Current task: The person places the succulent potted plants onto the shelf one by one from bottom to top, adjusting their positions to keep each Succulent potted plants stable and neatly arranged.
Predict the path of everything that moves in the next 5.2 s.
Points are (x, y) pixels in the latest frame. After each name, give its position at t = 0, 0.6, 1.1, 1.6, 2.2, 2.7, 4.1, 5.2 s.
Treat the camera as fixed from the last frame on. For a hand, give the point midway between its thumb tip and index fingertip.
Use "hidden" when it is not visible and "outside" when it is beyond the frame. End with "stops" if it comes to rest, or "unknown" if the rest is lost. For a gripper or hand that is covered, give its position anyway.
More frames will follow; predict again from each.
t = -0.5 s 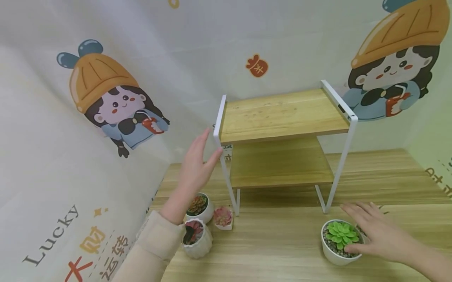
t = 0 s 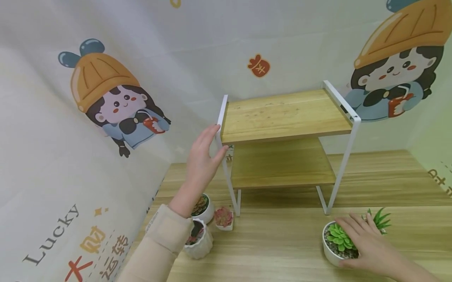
green rosette succulent in round white pot: (340, 243) (338, 244) (338, 246) (338, 247) (337, 246) (337, 246) (290, 195) (254, 168)
right hand: (321, 233) (322, 234) (326, 233) (330, 236) (328, 238) (326, 238) (283, 189) (248, 162)

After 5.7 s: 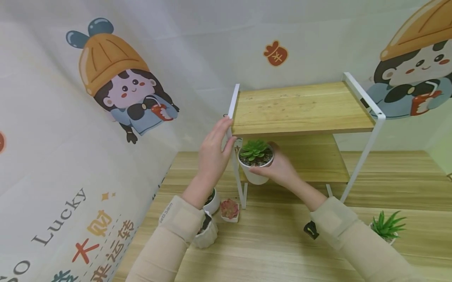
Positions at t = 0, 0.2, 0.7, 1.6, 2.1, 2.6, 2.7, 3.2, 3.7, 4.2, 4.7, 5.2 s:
right hand: (249, 155) (247, 154) (246, 153) (251, 153) (249, 151) (286, 164) (304, 170) (416, 205) (386, 233) (375, 231) (373, 230) (370, 232)

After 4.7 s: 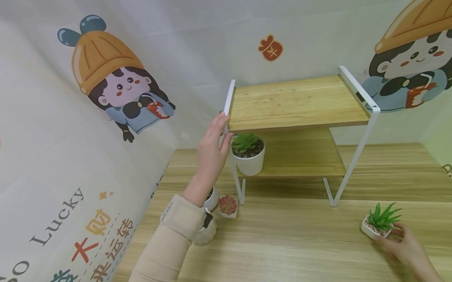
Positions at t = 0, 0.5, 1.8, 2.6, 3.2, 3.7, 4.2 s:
spiky green succulent in square white pot: (379, 222) (378, 224) (308, 204) (293, 166) (284, 159) stops
right hand: (369, 223) (366, 224) (306, 202) (289, 168) (279, 160) (278, 157) (278, 156)

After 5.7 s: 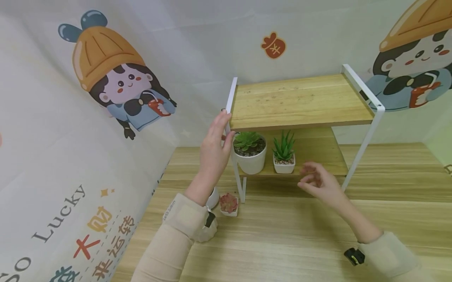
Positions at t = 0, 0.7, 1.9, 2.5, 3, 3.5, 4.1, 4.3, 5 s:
pink succulent in square white pot: (229, 204) (229, 204) (230, 206) (244, 212) (275, 219) (302, 221) (321, 189) (325, 172) (320, 160)
right hand: (288, 172) (240, 204) (226, 202) (239, 207) (267, 215) (292, 216) (311, 186) (314, 171) (309, 156)

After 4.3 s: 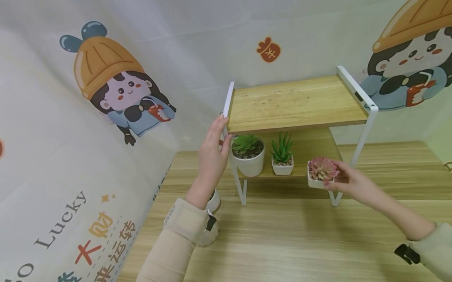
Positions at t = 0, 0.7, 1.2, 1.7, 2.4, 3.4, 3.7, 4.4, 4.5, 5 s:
pink succulent in square white pot: (322, 172) (317, 161) stops
left hand: (224, 128) (225, 127) (224, 128) (224, 128) (224, 128) (224, 127) (224, 127) (224, 128) (224, 129) (197, 161)
right hand: (312, 171) (307, 157) (306, 156) (306, 156) (310, 159) (356, 107) (352, 108) stops

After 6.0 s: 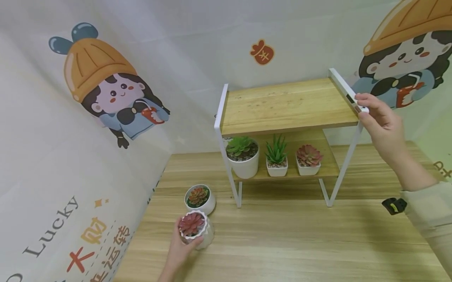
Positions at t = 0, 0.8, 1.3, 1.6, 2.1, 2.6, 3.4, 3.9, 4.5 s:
dark red succulent in ribbed white pot: (196, 230) (194, 230) (196, 231) (199, 237) (210, 239) (232, 230) (237, 159) (242, 110) (253, 106)
left hand: (191, 220) (197, 219) (199, 220) (202, 225) (209, 226) (229, 218) (233, 149) (238, 101) (248, 98)

